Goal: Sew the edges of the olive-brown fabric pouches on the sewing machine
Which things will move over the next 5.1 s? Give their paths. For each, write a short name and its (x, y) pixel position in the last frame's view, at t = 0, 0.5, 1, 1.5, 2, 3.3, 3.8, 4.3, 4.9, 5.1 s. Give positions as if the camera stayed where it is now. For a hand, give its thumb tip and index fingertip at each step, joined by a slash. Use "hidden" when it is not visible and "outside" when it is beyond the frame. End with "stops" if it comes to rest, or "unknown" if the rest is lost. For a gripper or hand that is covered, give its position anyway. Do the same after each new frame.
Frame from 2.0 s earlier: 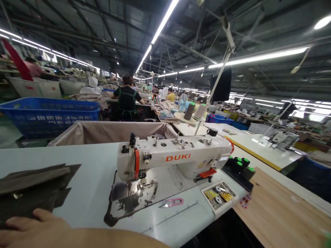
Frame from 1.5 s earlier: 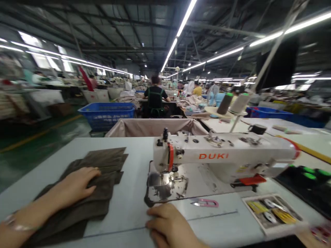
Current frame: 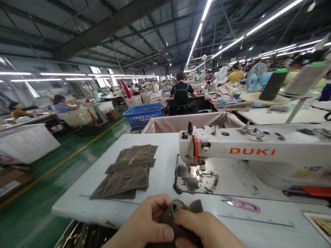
olive-brown zippered pouch: (178, 224) (177, 225) (177, 228) (160, 225) (168, 176) (167, 177) (169, 177) (170, 177) (169, 178) (169, 175)
left hand: (173, 237)/(180, 214) (175, 217)/(176, 209) (176, 212)/(175, 216) (174, 203)/(173, 206) (185, 166)/(186, 167) (185, 184)/(192, 177) (183, 191)/(192, 186) (186, 188)/(192, 184) (191, 197)/(196, 189) (190, 193)/(195, 186)
right hand: (180, 244)/(170, 239) (192, 219)/(190, 225) (194, 222)/(194, 227) (189, 239)/(175, 234) (194, 184)/(187, 180) (196, 192)/(187, 184) (204, 178)/(204, 178) (197, 191)/(196, 191) (194, 198)/(194, 202) (195, 198)/(192, 200)

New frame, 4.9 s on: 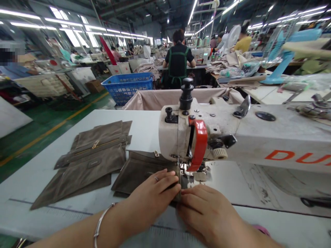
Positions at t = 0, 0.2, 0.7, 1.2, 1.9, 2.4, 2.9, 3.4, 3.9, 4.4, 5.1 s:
olive-brown zippered pouch: (147, 176) (147, 172) (150, 162) (148, 161) (149, 151) (149, 150) (145, 202) (155, 211) (156, 198) (156, 209) (155, 205)
left hand: (176, 201)/(183, 190) (174, 196)/(182, 187) (173, 189)/(179, 187) (172, 185)/(178, 185) (175, 168)/(178, 167) (173, 167)/(178, 165) unknown
right hand: (180, 212)/(179, 215) (180, 209)/(176, 211) (181, 204)/(178, 205) (190, 195)/(177, 185) (188, 190)/(180, 176) (189, 189)/(180, 177) (187, 201)/(170, 186) (186, 209)/(177, 204) (178, 235)/(179, 233) outside outside

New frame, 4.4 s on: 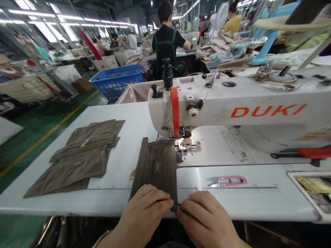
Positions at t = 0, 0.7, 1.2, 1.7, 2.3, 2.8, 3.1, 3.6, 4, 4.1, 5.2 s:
olive-brown zippered pouch: (156, 176) (155, 174) (155, 162) (156, 152) (154, 134) (152, 126) (151, 125) (148, 169) (149, 169) (149, 168) (147, 143)
left hand: (167, 206)/(175, 204) (167, 208)/(173, 210) unknown
right hand: (183, 216)/(177, 214) (180, 208)/(174, 209) unknown

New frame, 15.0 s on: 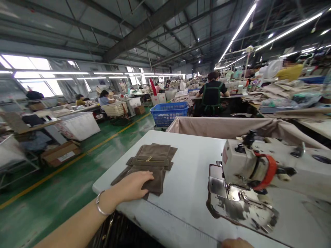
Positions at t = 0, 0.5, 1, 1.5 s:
olive-brown zippered pouch: (147, 165) (161, 165) (189, 221) outside
left hand: (145, 190)/(155, 179) (172, 200)/(169, 192) (210, 221)/(210, 213) (232, 240)/(226, 225)

